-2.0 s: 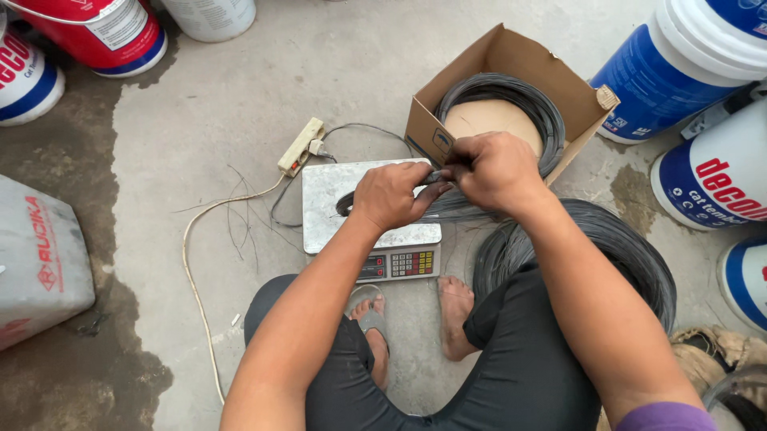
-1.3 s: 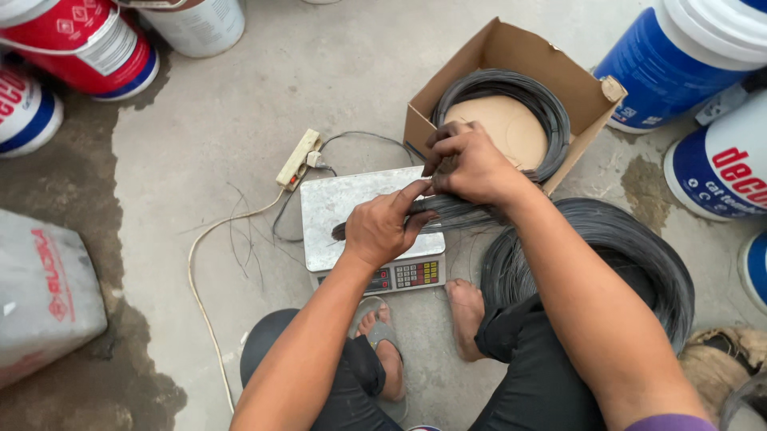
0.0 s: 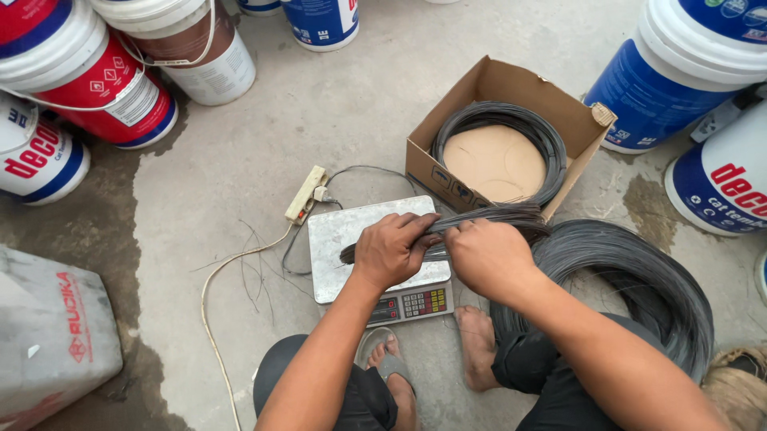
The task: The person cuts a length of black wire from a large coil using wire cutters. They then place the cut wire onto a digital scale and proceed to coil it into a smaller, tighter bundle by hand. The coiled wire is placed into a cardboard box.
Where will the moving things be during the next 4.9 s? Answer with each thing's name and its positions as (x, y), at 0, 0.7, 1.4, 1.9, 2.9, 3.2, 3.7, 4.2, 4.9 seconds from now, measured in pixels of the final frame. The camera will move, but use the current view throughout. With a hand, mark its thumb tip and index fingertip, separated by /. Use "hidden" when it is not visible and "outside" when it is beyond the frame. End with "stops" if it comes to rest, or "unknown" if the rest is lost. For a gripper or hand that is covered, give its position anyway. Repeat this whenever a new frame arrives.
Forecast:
small coil of black wire: (441, 233) (429, 251) (447, 237) (463, 233) (453, 242) (466, 249) (486, 248) (467, 228) (453, 240)
left hand: (438, 234)/(437, 217) (448, 246)/(421, 240) (443, 238)/(419, 219) (444, 230)/(437, 217) (452, 248)/(446, 231) (462, 253)/(450, 241) (465, 243)/(463, 228) (434, 241)/(427, 222) (453, 258)/(443, 227)
right hand: (458, 248)/(460, 241) (427, 224)/(428, 224) (447, 238)/(434, 212) (471, 241)/(441, 199) (449, 225)/(457, 227) (447, 233)/(443, 231) (488, 207)/(482, 203) (446, 254)/(443, 245) (443, 240)/(451, 230)

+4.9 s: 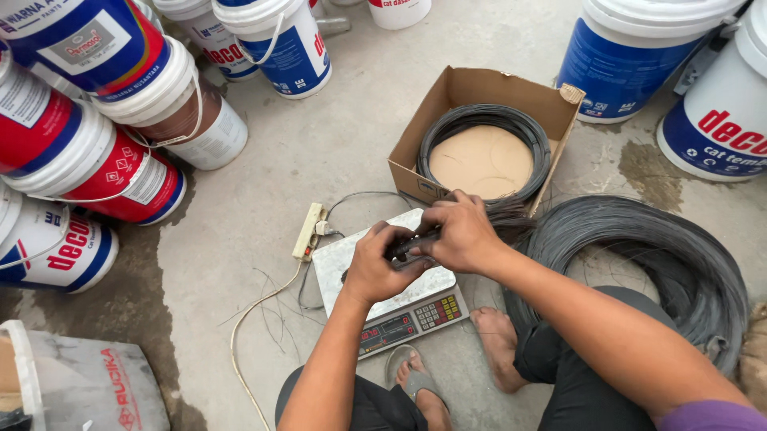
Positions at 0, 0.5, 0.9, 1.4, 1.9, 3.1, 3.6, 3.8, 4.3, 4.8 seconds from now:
small coil of black wire: (425, 245) (429, 241) (408, 237) (389, 237) (405, 224) (410, 238) (414, 251) (403, 251) (377, 256) (364, 255)
left hand: (427, 263)/(412, 236) (402, 253)/(391, 228) (377, 253)/(361, 211) (333, 239)/(336, 229) (329, 221)/(323, 223) (378, 237)/(358, 220) (376, 255)/(373, 253) (392, 257)/(386, 258) (346, 267)/(343, 243) (351, 264)/(349, 225)
right hand: (418, 248)/(423, 237) (429, 256)/(427, 210) (436, 229)/(442, 215) (437, 240)/(436, 200) (453, 183)/(468, 186) (450, 200)/(460, 201) (463, 203)/(463, 199) (445, 214)/(430, 187) (420, 225)/(423, 217) (373, 241)/(369, 200)

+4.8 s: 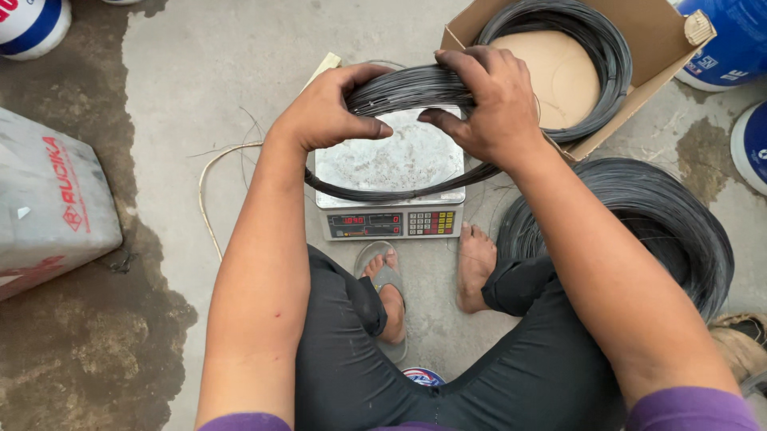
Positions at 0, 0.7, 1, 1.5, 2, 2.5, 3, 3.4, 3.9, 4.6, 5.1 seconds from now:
small coil of black wire: (405, 129) (424, 139) (433, 142) (447, 147) (447, 144) (433, 148) (419, 159) (390, 150) (287, 137) (139, 281) (110, 216)
left hand: (388, 134)/(401, 81) (418, 134)/(393, 133) (424, 106)/(417, 131) (453, 106)/(425, 140) (445, 103)/(416, 108) (439, 118)/(408, 138) (450, 144)/(428, 137) (416, 130)/(377, 139) (267, 131)/(246, 142) (118, 259)/(129, 270) (120, 232)/(136, 254)
right hand: (421, 116)/(442, 54) (470, 94)/(490, 92) (471, 96)/(495, 97) (464, 114)/(476, 111) (459, 101)/(469, 99) (455, 126)/(451, 78) (468, 115)/(473, 101) (482, 100)/(548, 27) (338, 133)/(355, 131) (257, 196)/(263, 190) (267, 193)/(276, 185)

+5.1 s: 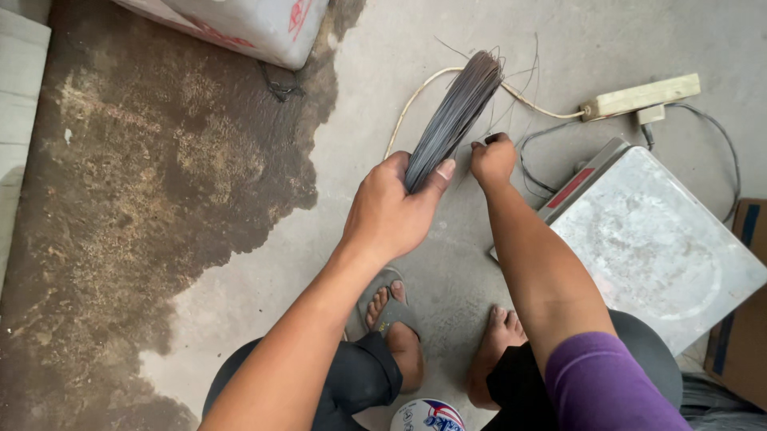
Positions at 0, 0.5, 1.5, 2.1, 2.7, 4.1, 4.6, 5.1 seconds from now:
small coil of black wire: (446, 132) (445, 118) outside outside outside outside outside outside
short thin tie wire: (489, 132) (494, 136) outside outside outside outside outside outside
left hand: (448, 168)/(423, 192) (437, 159)/(413, 182) outside outside outside outside outside outside
right hand: (476, 144)/(488, 143) (481, 157)/(488, 154) outside outside outside outside outside outside

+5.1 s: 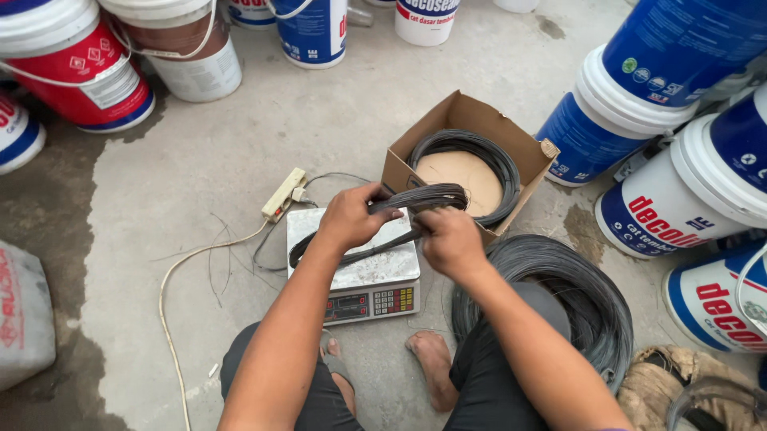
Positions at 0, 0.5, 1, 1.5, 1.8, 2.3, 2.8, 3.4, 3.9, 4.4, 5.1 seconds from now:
small coil of black wire: (381, 224) (382, 228) (388, 224) (387, 231) (386, 230) (382, 224) (375, 228) (375, 225) (382, 222) (376, 200) (390, 159)
short thin tie wire: (410, 213) (394, 199) (410, 213) (406, 205) (405, 200) (399, 207) (392, 210) (381, 203) (387, 201) (358, 149) (287, 162)
left hand: (400, 213)/(391, 201) (408, 222)/(390, 194) (409, 220)/(399, 204) (412, 228)/(400, 214) (409, 221)/(403, 205) (396, 216)/(392, 200) (396, 226)/(392, 201) (391, 213)/(377, 192) (388, 212)/(374, 181) (314, 176)/(302, 187) (324, 201)/(309, 199)
right hand: (423, 230)/(418, 228) (395, 201)/(396, 195) (400, 240)/(411, 225) (406, 201)/(406, 200) (399, 200)/(393, 184) (395, 214)/(411, 213) (396, 216)/(395, 208) (386, 201)/(384, 196) (387, 199)/(394, 193) (436, 197)/(450, 169) (466, 172)/(469, 186)

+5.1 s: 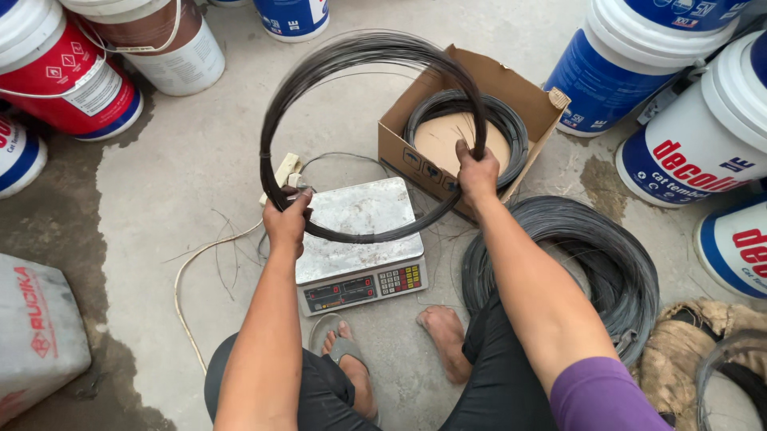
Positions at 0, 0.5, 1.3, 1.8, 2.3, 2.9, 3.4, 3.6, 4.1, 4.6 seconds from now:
small coil of black wire: (374, 138) (386, 181) (351, 208) (355, 212) (368, 216) (363, 214) (353, 214) (357, 216) (368, 213) (366, 207)
left hand: (310, 192)/(295, 192) (322, 214)/(273, 147) (366, 198)/(363, 182) (380, 194)/(361, 183) (379, 202)/(357, 199) (400, 201)/(368, 199) (404, 199)/(371, 196) (406, 205)/(372, 203) (404, 207)/(401, 189) (381, 190)/(390, 172)
right hand: (460, 140)/(466, 155) (445, 150)/(461, 152) (382, 183)/(380, 153) (391, 199)/(394, 186) (396, 177)/(399, 165) (391, 179)/(388, 174) (391, 177)/(390, 174) (395, 180)/(396, 176) (401, 153)/(409, 147) (378, 211)/(399, 183)

